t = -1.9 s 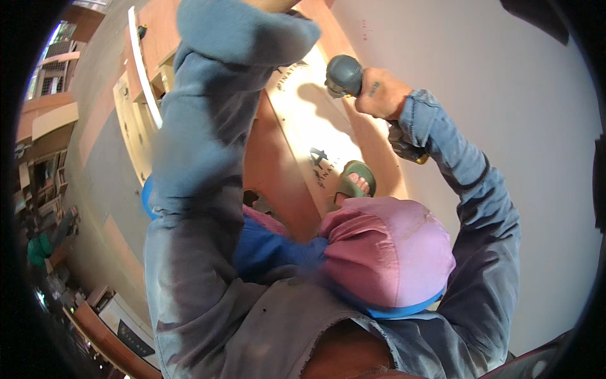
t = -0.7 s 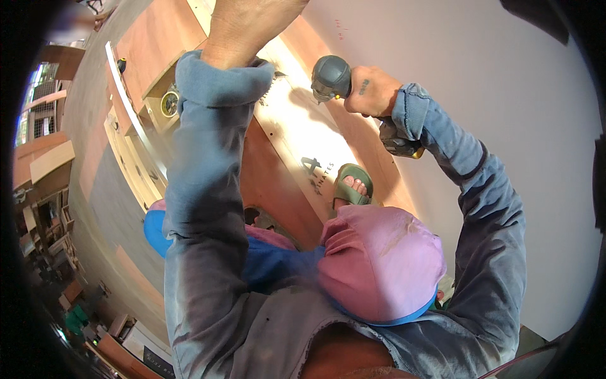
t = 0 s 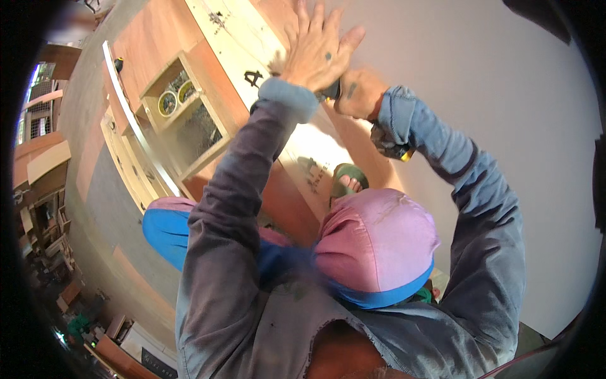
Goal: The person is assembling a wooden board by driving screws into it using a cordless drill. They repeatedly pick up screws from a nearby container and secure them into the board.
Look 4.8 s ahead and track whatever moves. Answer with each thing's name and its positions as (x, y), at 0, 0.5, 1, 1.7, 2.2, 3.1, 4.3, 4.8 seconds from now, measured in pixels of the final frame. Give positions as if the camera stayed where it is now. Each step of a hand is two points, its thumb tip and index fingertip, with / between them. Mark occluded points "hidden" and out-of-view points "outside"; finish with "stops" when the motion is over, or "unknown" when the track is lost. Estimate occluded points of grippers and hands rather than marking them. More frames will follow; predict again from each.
grey and yellow cordless drill: (332, 91) (386, 145) (330, 104) (311, 90) (332, 107) (342, 115) (360, 108) (362, 107)
left hand: (361, 39)/(340, 5) (365, 68)/(349, 78) (363, 82)/(352, 84) (360, 92)/(346, 93) (367, 93)/(357, 90) (283, 53)/(278, 53) (321, 112)/(322, 102) (321, 112)/(324, 107)
right hand: (341, 101)/(344, 97) (348, 112)/(346, 108) (359, 98)/(360, 99) (343, 74)/(339, 86) (347, 102)/(351, 102) (355, 114)/(342, 106) (360, 130)/(363, 130) (361, 130)/(362, 129)

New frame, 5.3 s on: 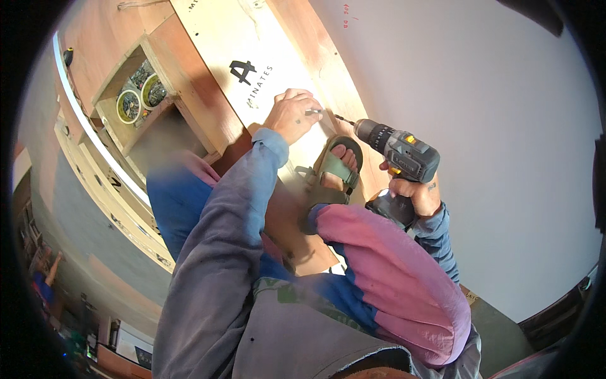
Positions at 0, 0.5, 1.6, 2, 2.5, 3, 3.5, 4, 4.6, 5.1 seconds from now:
grey and yellow cordless drill: (405, 154) (387, 147) (400, 137) (393, 140) (412, 136) (393, 146) (382, 143) (375, 149) (374, 147) (373, 143)
black screw: (314, 112) (318, 111) (311, 108) hidden hidden hidden (383, 60) (378, 31) outside hidden
left hand: (317, 117)/(318, 111) (315, 116)/(320, 110) (404, 131)/(391, 110) (336, 107)/(336, 94) (317, 115)/(319, 107) (329, 76)/(327, 72) (377, 43)/(380, 46) (379, 17)/(382, 4) unknown
right hand: (395, 183)/(389, 155) (384, 178)/(375, 152) (392, 159)/(387, 147) (391, 169)/(387, 153) (400, 169)/(395, 140) (384, 174)/(384, 157) (377, 167)/(378, 133) (367, 169)/(367, 142) (367, 174)/(363, 149) (368, 173)/(366, 155)

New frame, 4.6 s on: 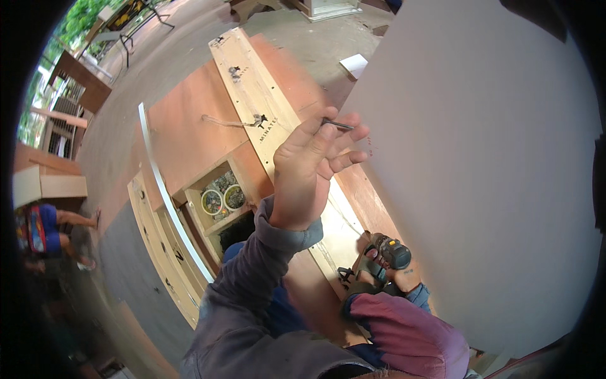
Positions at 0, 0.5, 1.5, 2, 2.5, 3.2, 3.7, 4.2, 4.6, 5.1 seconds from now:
grey and yellow cordless drill: (392, 253) (392, 250) (396, 250) (394, 251) (414, 272) (417, 274) (406, 275) (391, 260) (392, 256) (385, 231)
black screw: (338, 124) (281, 120) (302, 117) (292, 119) (353, 224) (356, 222) (365, 244) (356, 230) (357, 231) hidden
left hand: (325, 128)/(335, 111) (277, 132)/(278, 113) (290, 129)/(296, 113) (275, 129)/(287, 114) (338, 213)/(342, 213) (344, 213)/(350, 214) (360, 238)/(367, 240) (356, 232)/(364, 234) (356, 236)/(361, 238) (410, 190)/(414, 165)
right hand: (387, 274)/(384, 256) (389, 273)/(388, 260) (391, 274)/(389, 259) (390, 276)/(387, 261) (399, 292)/(398, 275) (399, 294)/(401, 279) (403, 290)/(399, 273) (392, 277)/(388, 261) (393, 275)/(390, 260) (384, 245)/(375, 237)

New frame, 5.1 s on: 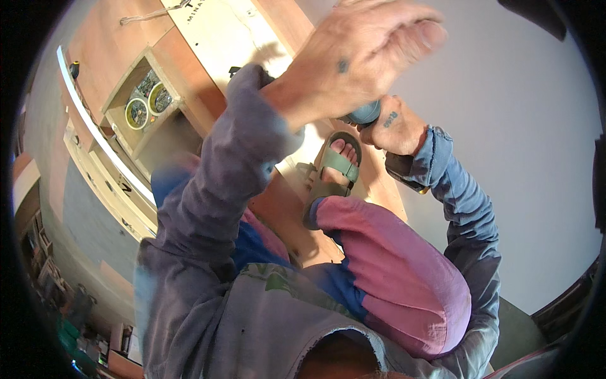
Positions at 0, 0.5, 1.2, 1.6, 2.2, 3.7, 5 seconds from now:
grey and yellow cordless drill: (365, 112) (360, 115) (359, 109) (357, 107) (372, 117) (334, 114) (374, 141)
left hand: (425, 51)/(425, 22) (389, 104)/(384, 100) (390, 96)/(379, 95) (386, 95)/(375, 94) (398, 91)/(387, 86) (385, 124)/(375, 112) (287, 69)/(285, 64)
right hand: (364, 132)/(352, 120) (358, 134)/(350, 121) (360, 127)/(353, 114) (361, 130)/(359, 123) (362, 135)/(359, 125) (369, 148)/(359, 135) (364, 161)/(368, 150)

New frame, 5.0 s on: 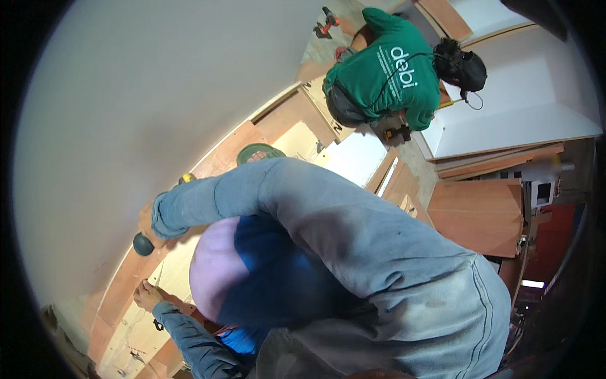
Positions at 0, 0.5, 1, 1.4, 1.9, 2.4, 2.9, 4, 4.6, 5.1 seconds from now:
grey and yellow cordless drill: (144, 243) (151, 233) (162, 249) (168, 227) (217, 299) (232, 349) (223, 346) (237, 330) (236, 330) (229, 340)
left hand: (144, 281)/(142, 280) (140, 288)/(140, 285) (173, 259)/(160, 263) (209, 291)/(206, 291) (220, 325)/(185, 311) (249, 355)/(231, 359) (246, 348)/(232, 352) (250, 340)/(237, 348) (252, 345)/(237, 354) (248, 350)/(240, 357)
right hand: (162, 247)/(157, 236) (162, 242)/(163, 227) (161, 233)/(158, 232) (171, 221)/(169, 214) (222, 280)/(204, 295) (214, 193)/(202, 189) (300, 151)/(301, 154) (160, 198)/(154, 187) (172, 170)/(161, 162) (160, 180)/(159, 165)

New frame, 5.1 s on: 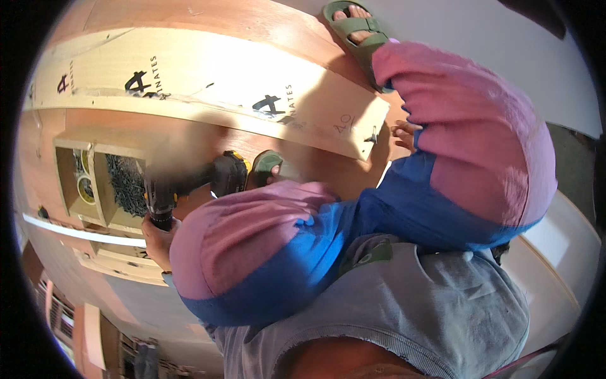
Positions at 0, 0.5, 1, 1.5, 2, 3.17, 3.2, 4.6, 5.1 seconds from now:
grey and yellow cordless drill: (166, 180) (172, 173) (169, 170) (181, 176) stops
left hand: (170, 214)/(152, 208) (177, 204)/(156, 207) (178, 207)/(147, 189) (120, 41)/(123, 30) (133, 33)/(130, 34) (137, 44)/(135, 33) (142, 42)/(141, 30) (170, 54)/(168, 51) (205, 40)/(207, 33)
right hand: (344, 15)/(352, 10) (440, 63)/(437, 53) (360, 76)/(348, 65) (436, 119)/(428, 103) (443, 137)/(436, 122) (441, 132)/(436, 119) (441, 134)/(436, 121) (433, 125)/(426, 111) (436, 133)/(430, 119)

